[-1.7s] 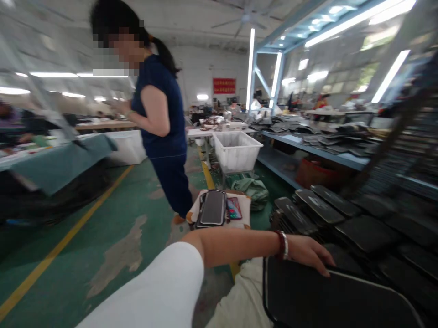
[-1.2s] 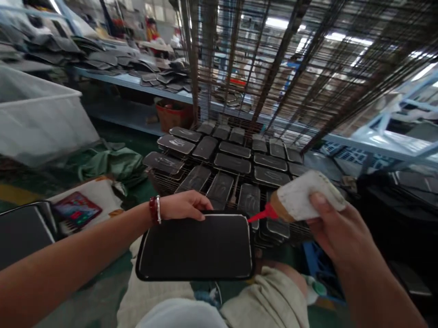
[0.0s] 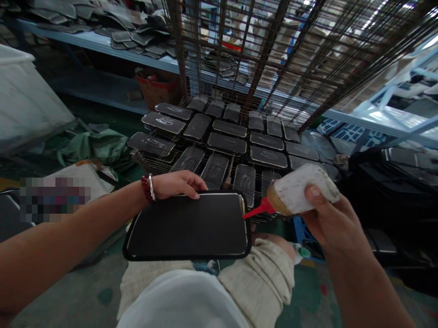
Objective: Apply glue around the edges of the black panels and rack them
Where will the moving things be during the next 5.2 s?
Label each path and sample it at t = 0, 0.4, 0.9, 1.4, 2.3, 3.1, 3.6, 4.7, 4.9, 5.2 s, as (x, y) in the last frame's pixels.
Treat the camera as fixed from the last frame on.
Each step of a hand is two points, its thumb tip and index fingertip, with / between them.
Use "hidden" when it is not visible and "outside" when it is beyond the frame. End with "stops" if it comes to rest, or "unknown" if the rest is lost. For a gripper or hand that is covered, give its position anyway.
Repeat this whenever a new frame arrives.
white glue bottle with red nozzle: (298, 190) (302, 204) (304, 206) (282, 214) (251, 237) (276, 226) (253, 242) (226, 220) (242, 221) (257, 225)
black rounded panel: (188, 227) (188, 221) (199, 226) (201, 223) (201, 207) (204, 195) (202, 196) (213, 193) (215, 192) (212, 220)
left hand: (201, 201)/(208, 198) (197, 195)/(204, 192) (199, 196)/(200, 190) (198, 197)/(198, 192) (190, 190)/(190, 183) (186, 193)/(181, 190) (185, 196)/(182, 192) unknown
right hand: (310, 185)/(302, 180) (316, 201)/(306, 187) (320, 202)/(317, 196) (293, 211)/(289, 207) (261, 235)/(260, 220) (284, 228)/(289, 218) (256, 249)/(268, 232) (243, 214)/(233, 206) (258, 212)/(245, 204) (266, 207)/(248, 208)

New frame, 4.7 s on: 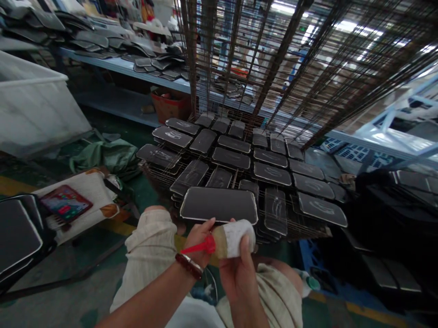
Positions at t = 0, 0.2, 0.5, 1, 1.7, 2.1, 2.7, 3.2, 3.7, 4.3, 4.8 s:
white glue bottle with red nozzle: (229, 241) (245, 243) (262, 249) (326, 228) (306, 226) (317, 231) (295, 242) (275, 254) (264, 265) (272, 261) (253, 251)
black rounded panel: (217, 210) (219, 210) (215, 240) (196, 251) (183, 263) (191, 262) (194, 256) (200, 244) (203, 230) (200, 213) (203, 217)
right hand: (247, 236)/(237, 226) (263, 234)/(249, 224) (272, 230)/(252, 229) (348, 228)/(333, 209) (319, 231)/(309, 204) (331, 229)/(328, 215) (308, 240)/(306, 230) (287, 251)/(285, 240) (274, 265)/(278, 241) (284, 261)/(284, 247) (272, 247)/(267, 240)

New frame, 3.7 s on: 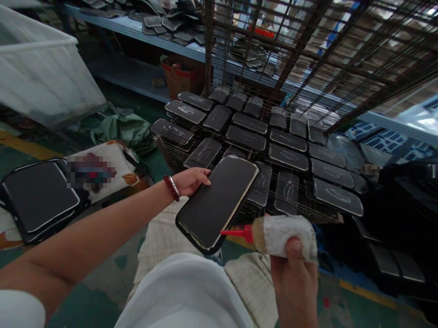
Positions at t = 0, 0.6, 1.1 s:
white glue bottle with red nozzle: (279, 236) (286, 234) (267, 224)
black rounded panel: (218, 201) (215, 186) (217, 190)
left hand: (209, 187)/(221, 179) (206, 178)/(215, 168) (207, 189)/(209, 178)
right hand: (291, 236)/(294, 218) (300, 235)/(299, 224) (288, 222)/(282, 216)

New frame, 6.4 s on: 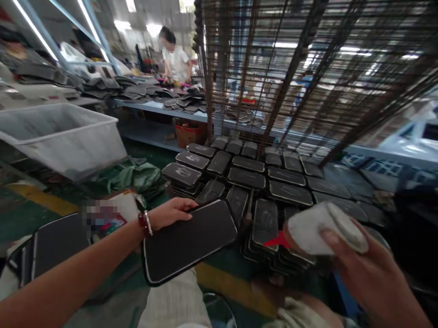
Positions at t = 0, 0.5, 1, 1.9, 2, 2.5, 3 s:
white glue bottle with red nozzle: (320, 231) (337, 233) (326, 230) (344, 252) (348, 253) (333, 255) (308, 268)
black rounded panel: (190, 241) (219, 275) (217, 275) (216, 260) (217, 259) (228, 269) (230, 259)
left hand: (195, 220)/(200, 213) (232, 250)/(242, 248) (229, 249)/(239, 247) (222, 230)/(231, 226) (222, 231)/(230, 225) (226, 236)/(227, 227) (224, 232)/(225, 224)
right hand: (325, 230)/(322, 217) (346, 229)/(340, 218) (334, 227)/(328, 219) (357, 251)/(353, 229) (360, 251)/(358, 230) (346, 250)/(343, 245) (319, 264)/(318, 255)

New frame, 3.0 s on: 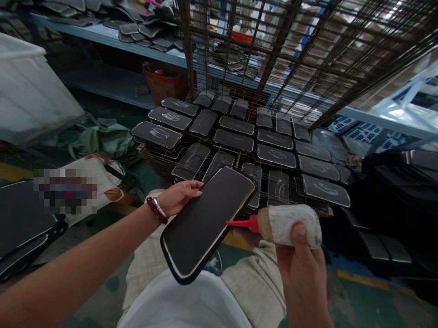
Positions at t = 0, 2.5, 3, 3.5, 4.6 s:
white glue bottle with red nozzle: (285, 225) (277, 225) (234, 223) (261, 231) (330, 194)
black rounded panel: (207, 220) (207, 188) (210, 203) (214, 221) (201, 236)
left hand: (202, 196)/(204, 188) (190, 187)/(186, 181) unknown
right hand: (297, 221)/(296, 213) (287, 223)/(290, 213) (254, 219)/(244, 207) (275, 214)/(253, 211) (342, 196)/(340, 175)

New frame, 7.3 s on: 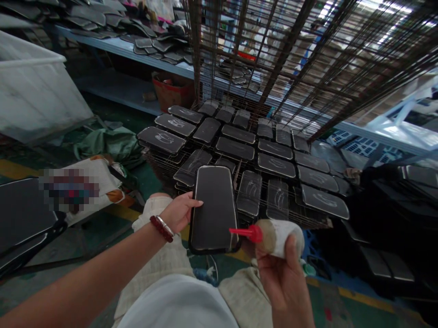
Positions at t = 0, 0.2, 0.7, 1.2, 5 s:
white glue bottle with red nozzle: (275, 239) (281, 215) (296, 220) (299, 218) hidden
black rounded panel: (214, 209) (225, 231) (226, 230) (224, 231) (187, 169)
left hand: (205, 205)/(207, 195) (219, 221)/(223, 209) (218, 217)/(225, 205) (217, 215)/(224, 204) unknown
right hand: (290, 235)/(284, 226) (290, 215)/(294, 209) (301, 219)/(307, 210) (304, 224)/(308, 208) unknown

